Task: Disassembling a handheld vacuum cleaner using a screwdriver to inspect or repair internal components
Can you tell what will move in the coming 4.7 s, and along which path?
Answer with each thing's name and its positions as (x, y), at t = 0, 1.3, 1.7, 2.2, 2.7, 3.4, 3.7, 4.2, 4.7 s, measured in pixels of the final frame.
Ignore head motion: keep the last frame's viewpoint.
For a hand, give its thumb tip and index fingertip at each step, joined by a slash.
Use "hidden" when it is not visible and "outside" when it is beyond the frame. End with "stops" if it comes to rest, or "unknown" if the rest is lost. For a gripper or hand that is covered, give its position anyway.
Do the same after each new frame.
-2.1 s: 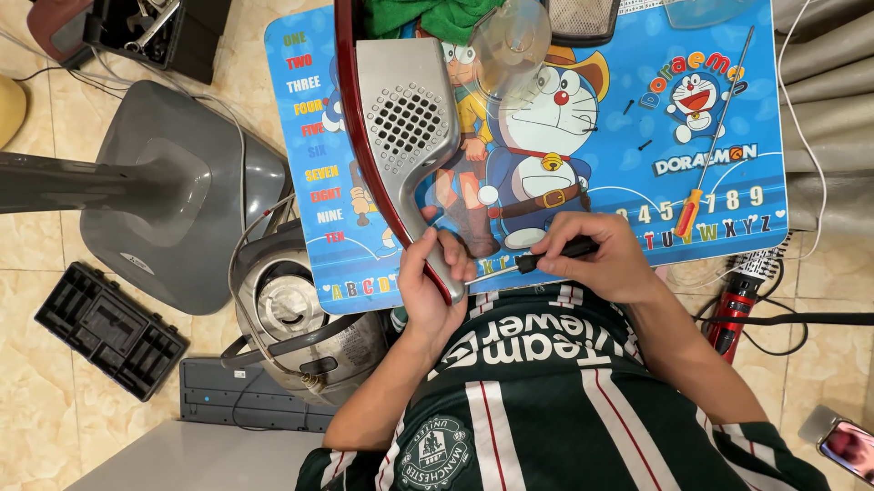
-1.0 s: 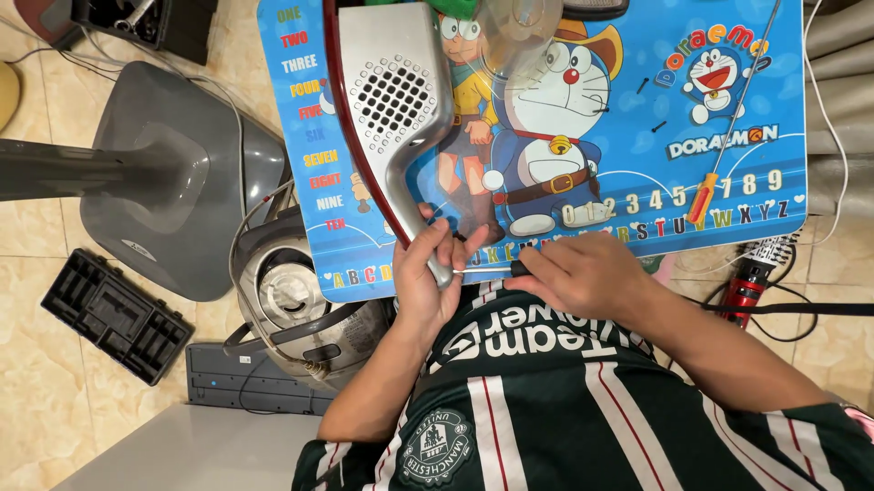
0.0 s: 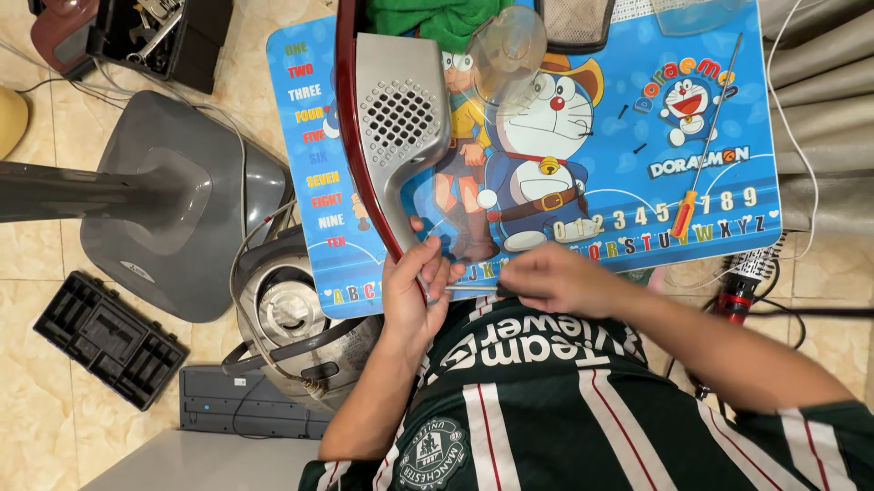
red and silver handheld vacuum body: (392, 121) (378, 118) (379, 121) (384, 114) (390, 117) (381, 117) stops
black-handled screwdriver: (511, 289) (497, 288) (494, 300) (501, 281) (505, 288) (495, 285) (497, 283) (497, 283) (501, 270)
left hand: (432, 238)/(419, 226) (423, 236)/(402, 239) (427, 236)/(404, 244) (430, 235)/(408, 236) (432, 239)/(414, 234) (422, 234)/(405, 236) stops
right hand: (506, 272)/(504, 292) (490, 295)/(481, 262) (483, 308)/(489, 332) (488, 291)/(497, 279) (501, 277)/(511, 305) (495, 284)/(496, 307) (496, 288)/(478, 261) (500, 289)/(479, 277) (501, 269)/(506, 290)

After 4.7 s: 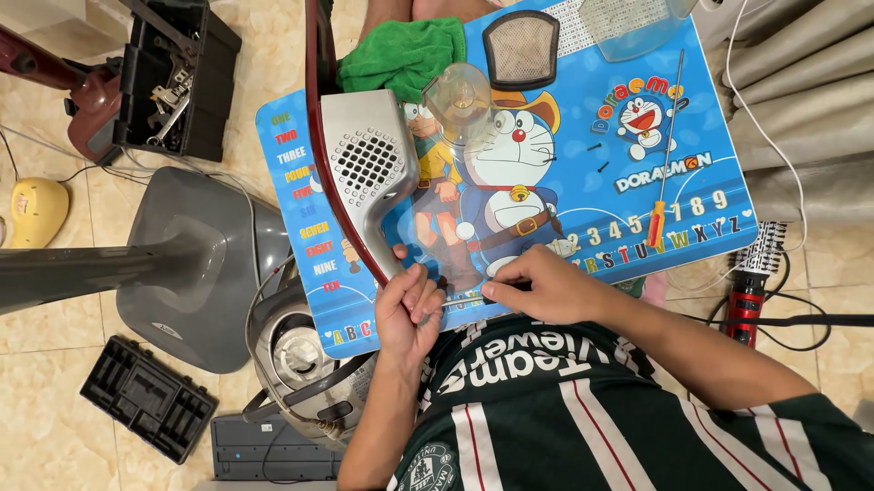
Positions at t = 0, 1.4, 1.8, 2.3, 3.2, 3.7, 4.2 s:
right hand: (494, 293)/(502, 312) (485, 310)/(474, 295) (491, 292)/(487, 313) (484, 305)/(471, 283) (485, 307)/(479, 288) (488, 296)/(496, 325) (484, 300)/(478, 282)

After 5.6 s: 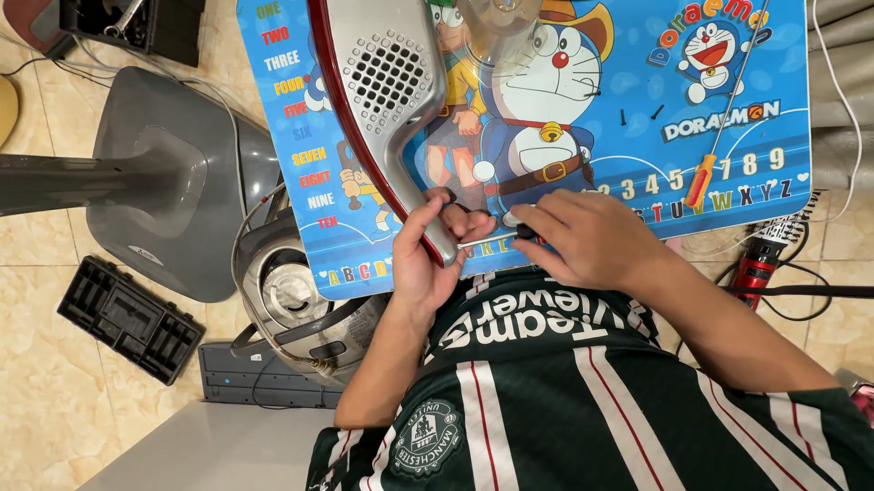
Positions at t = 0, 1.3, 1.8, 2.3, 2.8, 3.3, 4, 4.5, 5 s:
right hand: (516, 242)/(517, 216) (520, 235)/(526, 213) (517, 235)/(527, 213) (521, 234)/(529, 212) (532, 227)/(540, 214) (530, 228)/(533, 209) stops

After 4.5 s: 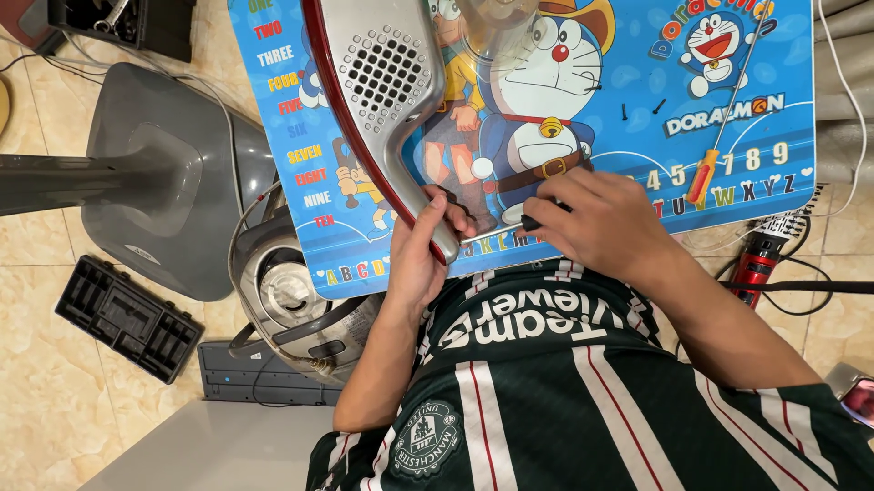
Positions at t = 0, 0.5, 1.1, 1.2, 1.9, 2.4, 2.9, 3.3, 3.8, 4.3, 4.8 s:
red and silver handheld vacuum body: (378, 87) (378, 87) (378, 86) (378, 86) (378, 89) (378, 86) (406, 70) (406, 67) (357, 82) (358, 93) (409, 146)
black-handled screwdriver: (533, 222) (532, 220) (532, 222) (532, 225) (539, 218) (514, 230) (514, 207) (527, 203) (695, 68) (724, 69) (687, 93)
left hand: (437, 198)/(441, 192) (437, 198)/(443, 193) (437, 196)/(441, 192) (436, 197)/(441, 192) (437, 199)/(441, 196) (441, 202)/(442, 194) (479, 195)/(449, 181) (470, 195)/(449, 183) (456, 204)/(436, 177) (399, 189)/(410, 167) (455, 243)/(446, 246)
right hand: (527, 225)/(533, 206) (524, 224)/(528, 202) (527, 226)/(531, 203) (526, 229)/(530, 207) (538, 213)/(544, 204) (500, 244)/(496, 234) (486, 218)/(480, 226) (492, 228)/(494, 221) (648, 101)/(652, 93) (710, 92)/(732, 59) (496, 165)/(500, 91)

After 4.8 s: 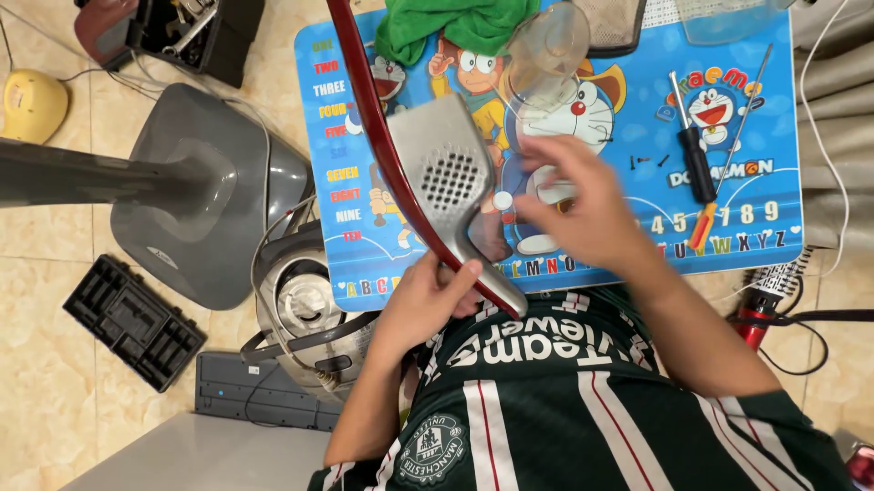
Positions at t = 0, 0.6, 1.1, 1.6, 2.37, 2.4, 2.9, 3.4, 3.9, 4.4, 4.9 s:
red and silver handheld vacuum body: (437, 175) (423, 216) (437, 238) (444, 246) (494, 211) (496, 211) (500, 212) (490, 201) (406, 238) (448, 185) (497, 204)
left hand: (472, 265)/(461, 269) (381, 166)/(379, 136) (408, 210)/(405, 159) (426, 275)/(398, 170) (488, 255)/(434, 149) (490, 258)/(434, 149) (484, 274)/(434, 148) (487, 282)/(443, 153) (373, 246)/(401, 176) (452, 292)/(423, 208) (490, 295)/(420, 190)
right hand: (517, 196)/(526, 134) (431, 222)/(442, 149) (460, 269)/(484, 202) (482, 304)/(516, 237) (510, 254)/(557, 169) (513, 254)/(560, 160) (529, 248)/(570, 118) (509, 261)/(573, 126) (485, 288)/(468, 232) (525, 246)/(490, 247) (516, 200)/(509, 22)

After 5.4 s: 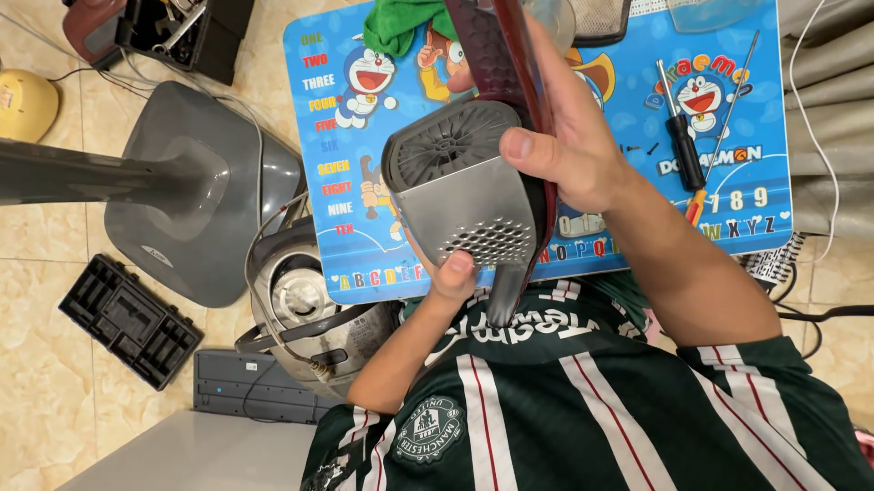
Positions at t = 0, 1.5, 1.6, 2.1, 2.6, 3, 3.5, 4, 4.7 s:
red and silver handheld vacuum body: (478, 191) (484, 190) (484, 191) (424, 159) (517, 169) (511, 175) (504, 209) (524, 219) (549, 186)
left hand: (462, 253)/(412, 177) (497, 252)/(429, 183) (491, 258)/(439, 195) (489, 270)/(359, 202) (483, 245)/(461, 119) (491, 242)/(450, 102) (472, 190)/(466, 89) (486, 203)/(474, 104) (515, 184)/(489, 78)
right hand: (510, 147)/(491, 10) (505, 178)/(516, 1) (521, 191)/(516, 8) (476, 261)/(484, 195) (484, 324)/(514, 334) (537, 266)/(524, 206) (529, 265)/(579, 155) (553, 267)/(612, 168) (579, 214)/(628, 120)

